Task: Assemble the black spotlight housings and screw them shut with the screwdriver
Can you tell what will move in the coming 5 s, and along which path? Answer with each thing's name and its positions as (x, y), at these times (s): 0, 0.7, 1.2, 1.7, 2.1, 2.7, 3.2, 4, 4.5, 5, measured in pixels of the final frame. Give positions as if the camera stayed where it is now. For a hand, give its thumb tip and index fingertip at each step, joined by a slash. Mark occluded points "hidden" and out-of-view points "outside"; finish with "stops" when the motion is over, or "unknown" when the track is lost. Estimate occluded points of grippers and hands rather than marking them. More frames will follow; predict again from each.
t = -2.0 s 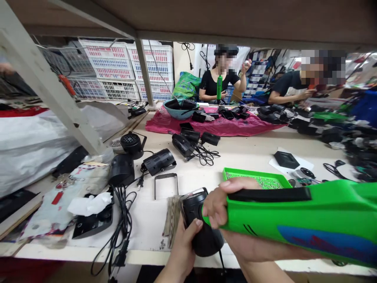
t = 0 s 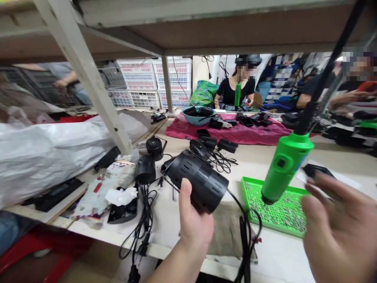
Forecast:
green electric screwdriver: (286, 167) (286, 167) (237, 159) (317, 183) (325, 195) (299, 188) (267, 184) (218, 140) stops
black spotlight housing with power cord: (196, 185) (216, 253) (222, 237) (229, 228) (232, 224) (238, 228) (238, 226) (222, 211) (223, 212) (216, 216)
black curved housing cover: (199, 178) (220, 245) (226, 233) (232, 224) (234, 221) (239, 224) (239, 222) (225, 206) (226, 208) (219, 211)
left hand: (183, 177)/(188, 167) (189, 249)/(236, 257) (210, 252)/(225, 221) (230, 245)/(227, 207) (231, 239)/(228, 202) (239, 241)/(227, 205) (238, 240)/(227, 205) (230, 210)/(214, 190) (205, 194)/(228, 197) (194, 200)/(219, 197)

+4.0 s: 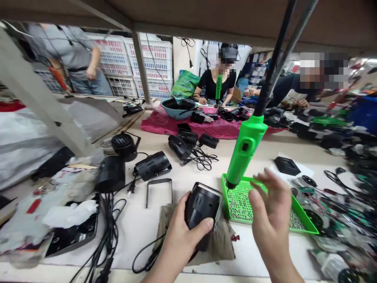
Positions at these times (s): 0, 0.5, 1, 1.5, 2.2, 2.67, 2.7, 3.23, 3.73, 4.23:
black spotlight housing with power cord: (201, 219) (201, 219) (193, 227) (193, 227) (188, 222) (186, 222) (186, 223) (186, 223) (191, 227) (190, 222)
black curved housing cover: (204, 211) (205, 215) (197, 220) (197, 221) (208, 209) (209, 209) (210, 210) (213, 209) (217, 214) (212, 217)
left hand: (209, 218)/(193, 193) (182, 202)/(208, 201) (169, 209)/(197, 202) (167, 209)/(191, 198) (164, 207)/(191, 203) (166, 206)/(188, 205) (166, 206)/(188, 205) (167, 207)/(190, 206) (168, 208)/(194, 206) (167, 207)/(192, 202)
right hand: (243, 191)/(256, 171) (218, 211)/(216, 192) (191, 238)/(205, 200) (193, 238)/(206, 200) (218, 213)/(210, 205) (221, 213)/(209, 206) (221, 213)/(209, 206) (228, 214)/(213, 208) (231, 219)/(219, 213) (219, 226)/(217, 205)

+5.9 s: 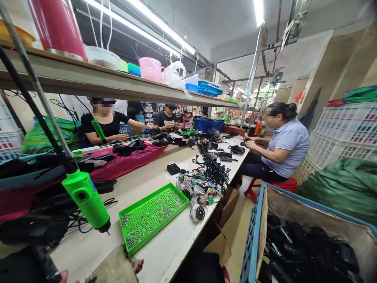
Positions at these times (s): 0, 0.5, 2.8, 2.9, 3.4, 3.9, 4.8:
black spotlight housing with power cord: hidden outside (184, 186) (159, 214) (107, 268) outside outside
black curved housing cover: hidden outside (183, 178) (159, 205) (111, 255) (92, 259) (90, 266)

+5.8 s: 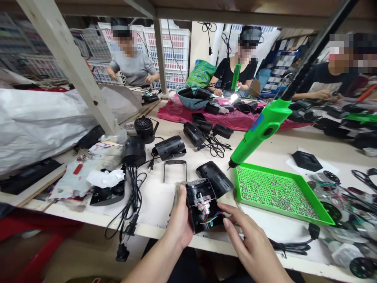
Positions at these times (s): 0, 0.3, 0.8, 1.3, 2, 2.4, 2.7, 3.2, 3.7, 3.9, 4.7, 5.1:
left hand: (185, 183)/(201, 186) (185, 183)/(203, 186) (183, 184)/(203, 187) (193, 183)/(197, 180) (213, 230)/(224, 217) (216, 231)/(224, 231) (212, 230)/(221, 229) (198, 229)/(208, 221) (202, 229)/(209, 217) (199, 229)/(208, 221) (199, 236)/(209, 231) (201, 234)/(210, 233)
right hand: (227, 222)/(219, 207) (226, 221)/(218, 205) (224, 226)/(216, 209) (225, 221)/(221, 207) (246, 221)/(244, 225) (249, 223)/(245, 220) (252, 228)/(248, 225) (227, 230)/(225, 226) (229, 229)/(221, 215) (228, 230)/(219, 218) (241, 244)/(225, 235) unknown

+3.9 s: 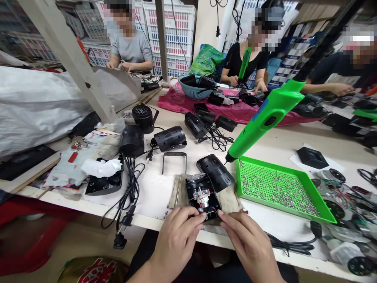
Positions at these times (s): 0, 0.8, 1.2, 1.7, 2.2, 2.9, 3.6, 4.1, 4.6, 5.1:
black spotlight housing with power cord: (203, 197) (206, 204) (207, 205) (205, 198) (209, 196) (207, 195) (209, 194) (210, 196) stops
left hand: (197, 222)/(207, 215) (197, 230)/(208, 225) (199, 228)/(208, 227) (202, 225)/(209, 218) (207, 222)/(214, 218) (208, 220)/(214, 218) (210, 219)/(216, 217) (212, 221)/(216, 213) (217, 220)/(221, 214) (216, 220)/(221, 214)
right hand: (227, 225)/(218, 212) (239, 238)/(224, 229) unknown

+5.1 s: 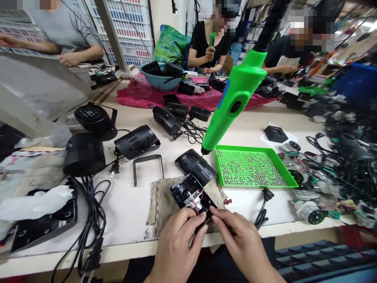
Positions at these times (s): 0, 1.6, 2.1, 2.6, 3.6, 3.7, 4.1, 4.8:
black spotlight housing with power cord: (193, 200) (194, 199) (197, 195) (200, 192) (191, 192) (192, 192) (193, 192) (194, 199)
left hand: (201, 224)/(205, 216) (213, 228)/(213, 213) unknown
right hand: (216, 219)/(209, 211) (242, 234)/(232, 221) unknown

